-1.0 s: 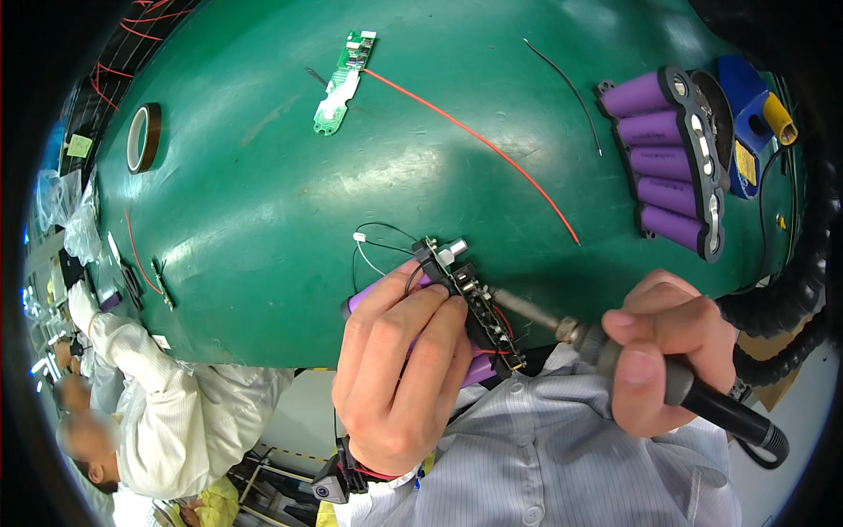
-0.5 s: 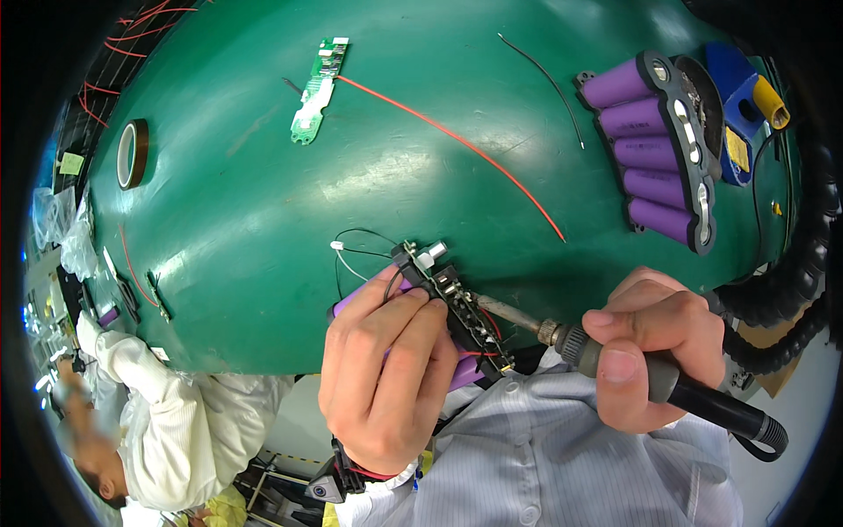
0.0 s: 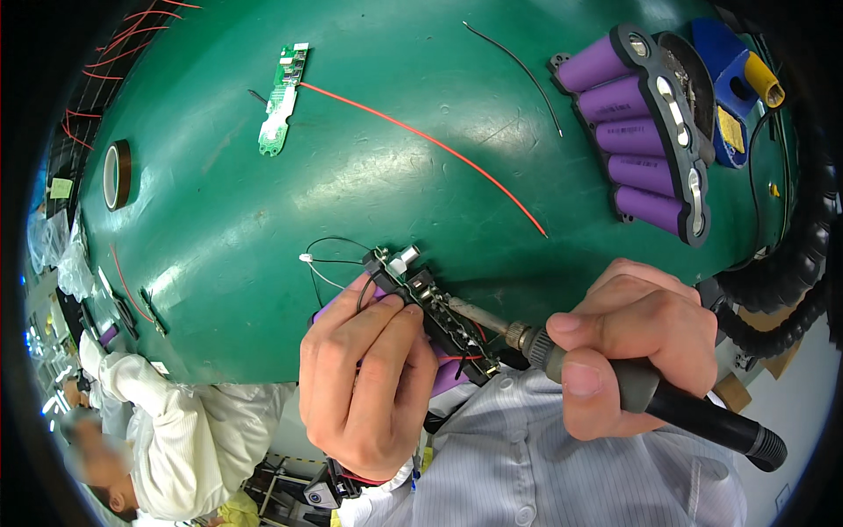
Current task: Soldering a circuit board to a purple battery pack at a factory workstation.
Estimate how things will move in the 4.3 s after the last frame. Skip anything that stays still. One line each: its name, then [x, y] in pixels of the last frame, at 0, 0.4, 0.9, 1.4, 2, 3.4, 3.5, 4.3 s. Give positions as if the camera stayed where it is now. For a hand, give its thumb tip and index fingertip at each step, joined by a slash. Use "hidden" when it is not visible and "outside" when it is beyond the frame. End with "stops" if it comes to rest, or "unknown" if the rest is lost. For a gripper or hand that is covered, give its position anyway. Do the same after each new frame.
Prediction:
soldering iron with black handle: [560, 362] [558, 363] [563, 360] [562, 357] [592, 348] [589, 351] [587, 352] [580, 353]
right hand: [545, 356]/[579, 329] [545, 365]/[577, 331] [551, 357]/[583, 327] [557, 358]/[581, 326] [589, 340]/[606, 314] [580, 340]/[600, 316] [580, 340]/[598, 317] [592, 359]/[600, 314]

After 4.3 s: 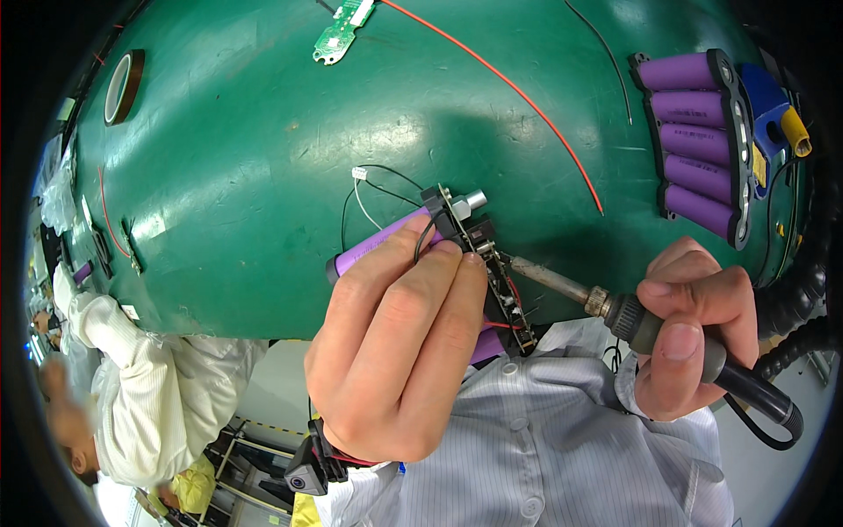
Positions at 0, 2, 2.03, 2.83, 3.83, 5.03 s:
purple battery pack with circuit board: [443, 281] [454, 285] [452, 286] [453, 288] [437, 285] [450, 300]
soldering iron with black handle: [647, 331] [724, 329] [724, 329] [797, 318] [790, 313] hidden
left hand: [442, 290]/[460, 260] [441, 301]/[459, 259] [440, 298]/[458, 258] [442, 263]/[455, 251] [413, 325]/[382, 294] [467, 324]/[487, 281]
right hand: [670, 333]/[660, 296] [680, 398]/[698, 321] [676, 400]/[692, 321] [793, 341]/[803, 297] [769, 248]/[764, 220] [658, 441]/[670, 410]

